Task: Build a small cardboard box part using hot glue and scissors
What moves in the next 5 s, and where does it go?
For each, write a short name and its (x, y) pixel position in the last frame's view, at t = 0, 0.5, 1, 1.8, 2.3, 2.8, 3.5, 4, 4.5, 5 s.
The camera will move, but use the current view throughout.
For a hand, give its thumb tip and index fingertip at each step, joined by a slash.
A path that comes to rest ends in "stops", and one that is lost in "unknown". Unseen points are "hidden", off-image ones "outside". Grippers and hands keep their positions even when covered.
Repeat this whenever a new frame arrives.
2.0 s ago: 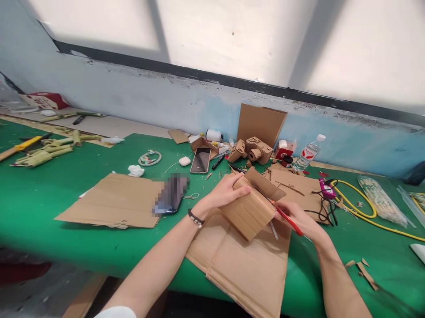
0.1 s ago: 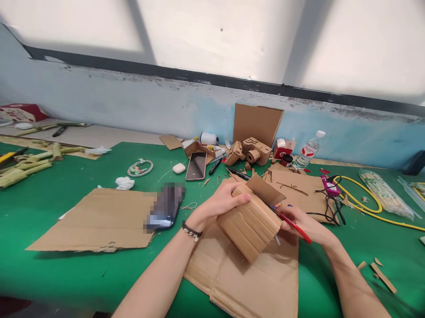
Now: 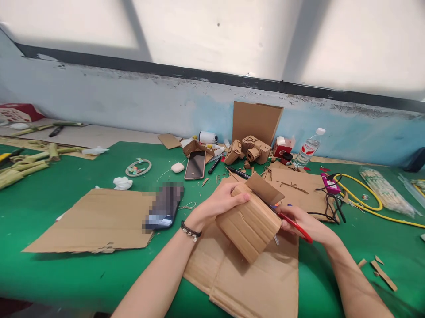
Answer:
folded cardboard box sleeve: (249, 223) (246, 221) (233, 206) (257, 237) (251, 254) (254, 232) (249, 191) (255, 193) (259, 205) (259, 208)
red and yellow handled scissors: (286, 218) (282, 217) (295, 214) (298, 190) (298, 190) (295, 192) (296, 192) (308, 180) (286, 203) (285, 206)
small rectangular cardboard offcut: (266, 189) (264, 190) (249, 175) (279, 201) (293, 189) (314, 184) stops
left hand: (254, 197)/(250, 197) (253, 197)/(246, 197) (234, 177)/(232, 180) (266, 210)/(264, 204) (262, 220)/(259, 217) (255, 201)/(256, 198) (244, 180)/(235, 175) (252, 192)/(242, 180) (264, 221)/(256, 192) (267, 225)/(257, 198)
right hand: (276, 224)/(282, 226) (270, 219)/(286, 222) (284, 216)/(291, 221) (270, 214)/(264, 204) (288, 197)/(286, 198) (299, 191)/(297, 188) (296, 198)/(301, 198) (302, 188)/(306, 181) (283, 214)/(287, 194) (284, 213)/(284, 198)

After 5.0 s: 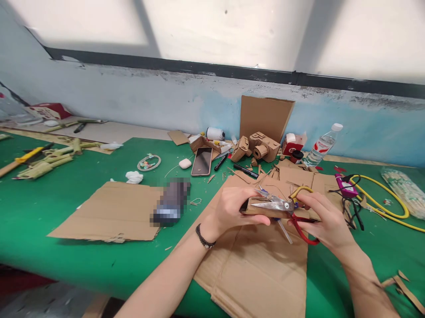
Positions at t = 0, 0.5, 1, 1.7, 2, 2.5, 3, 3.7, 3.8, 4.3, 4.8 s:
folded cardboard box sleeve: (264, 209) (263, 209) (264, 209) (264, 211) (264, 211) (263, 211) (262, 211) (264, 212) (264, 213) (266, 213) (259, 194)
red and yellow handled scissors: (293, 208) (292, 210) (291, 210) (292, 211) (292, 212) (289, 212) (289, 213) (291, 215) (291, 214) (293, 216) (309, 184)
left hand: (272, 228)/(263, 198) (271, 224)/(263, 196) (272, 225)/(265, 197) (272, 224)/(262, 199) (270, 222)/(261, 197) (272, 225)/(262, 199) (270, 222)/(261, 196) (270, 226)/(263, 198) (272, 228)/(264, 201) (274, 232)/(265, 200) (254, 187)/(245, 172)
right hand: (291, 215)/(292, 199) (290, 216)/(291, 202) (286, 217)/(288, 201) (291, 216)/(292, 204) (291, 218)/(293, 210) (286, 219)/(290, 208) (288, 221)/(290, 213) (290, 220)/(293, 216) (287, 222)/(292, 215) (289, 222)/(295, 222) (310, 191)/(316, 186)

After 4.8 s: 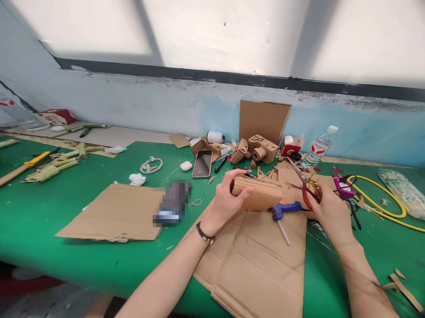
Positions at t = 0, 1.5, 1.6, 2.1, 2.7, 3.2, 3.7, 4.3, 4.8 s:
folded cardboard box sleeve: (257, 193) (258, 199) (259, 200) (271, 197) (269, 196) (274, 199) (280, 197) (278, 201) (277, 200)
left hand: (252, 187)/(243, 173) (239, 174)/(240, 177) (240, 174)/(243, 177) (258, 186)/(253, 181) (271, 207)/(260, 185) (267, 198)/(264, 185) (265, 198)/(273, 189) (269, 204)/(271, 191) (266, 198)/(267, 187)
right hand: (307, 191)/(314, 187) (273, 215)/(279, 185) (272, 215)/(280, 184) (286, 199)/(294, 178) (281, 207)/(278, 195) (291, 200)/(291, 209) (302, 197)/(301, 196) (288, 200)/(289, 194) (289, 199)/(287, 192)

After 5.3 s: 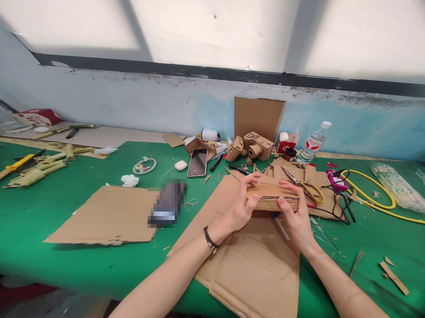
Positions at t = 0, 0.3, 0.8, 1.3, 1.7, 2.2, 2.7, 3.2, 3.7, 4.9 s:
folded cardboard box sleeve: (272, 196) (273, 195) (273, 197) (272, 194) (242, 183) (243, 190) (250, 197) stops
red and yellow handled scissors: (304, 186) (304, 186) (304, 186) (304, 186) (299, 186) (305, 178) (271, 198) (271, 199) (271, 201) (269, 202)
left hand: (258, 194)/(258, 185) (257, 195)/(261, 184) (253, 194)/(262, 190) (260, 198)/(259, 181) (233, 171)/(236, 162) (243, 175)/(244, 170) (246, 180)/(249, 173) (240, 178)/(247, 175) (245, 184)/(249, 178) (240, 179)/(246, 177)
right hand: (279, 197)/(282, 189) (281, 196)/(284, 187) (281, 198)/(284, 190) (287, 193)/(281, 182) (304, 193)/(309, 190) (304, 185)/(308, 181) (264, 211)/(274, 193) (265, 208)/(272, 196) (263, 211)/(272, 198) (264, 212)/(271, 205)

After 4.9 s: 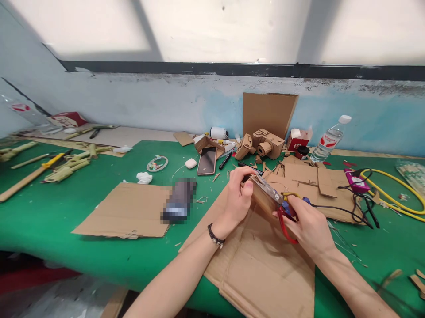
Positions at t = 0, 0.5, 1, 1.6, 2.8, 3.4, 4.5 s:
folded cardboard box sleeve: (264, 197) (263, 200) (265, 202) (265, 203) (270, 189) (274, 187) (279, 199)
red and yellow handled scissors: (282, 203) (281, 203) (281, 204) (282, 205) (335, 187) stops
left hand: (251, 178)/(256, 175) (252, 180)/(257, 176) (256, 184)/(260, 178) (259, 187)/(262, 183) (259, 183)/(257, 169) (276, 198)/(261, 179) (281, 210)/(267, 197)
right hand: (275, 213)/(283, 206) (276, 213)/(285, 207) (276, 212)/(286, 211) (277, 213)/(287, 213) (281, 205)/(280, 185) (292, 200)/(297, 177) (300, 198)/(297, 186)

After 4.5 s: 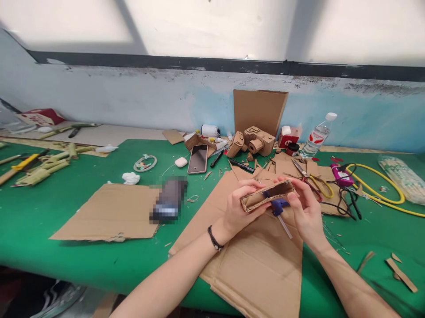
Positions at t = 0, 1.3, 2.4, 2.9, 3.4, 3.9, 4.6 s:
folded cardboard box sleeve: (268, 195) (265, 209) (256, 202) (268, 177) (271, 170) (271, 177) (269, 175)
left hand: (269, 206)/(255, 193) (272, 191)/(281, 180) (254, 173)/(261, 180) (266, 167)/(272, 154) (262, 159)/(267, 147) (268, 163)/(271, 154) (268, 160)/(269, 151)
right hand: (287, 193)/(285, 182) (272, 186)/(269, 182) (262, 179)/(259, 174) (272, 163)/(268, 156) (295, 149)/(287, 144) (283, 165)/(280, 157) (293, 157)/(283, 152)

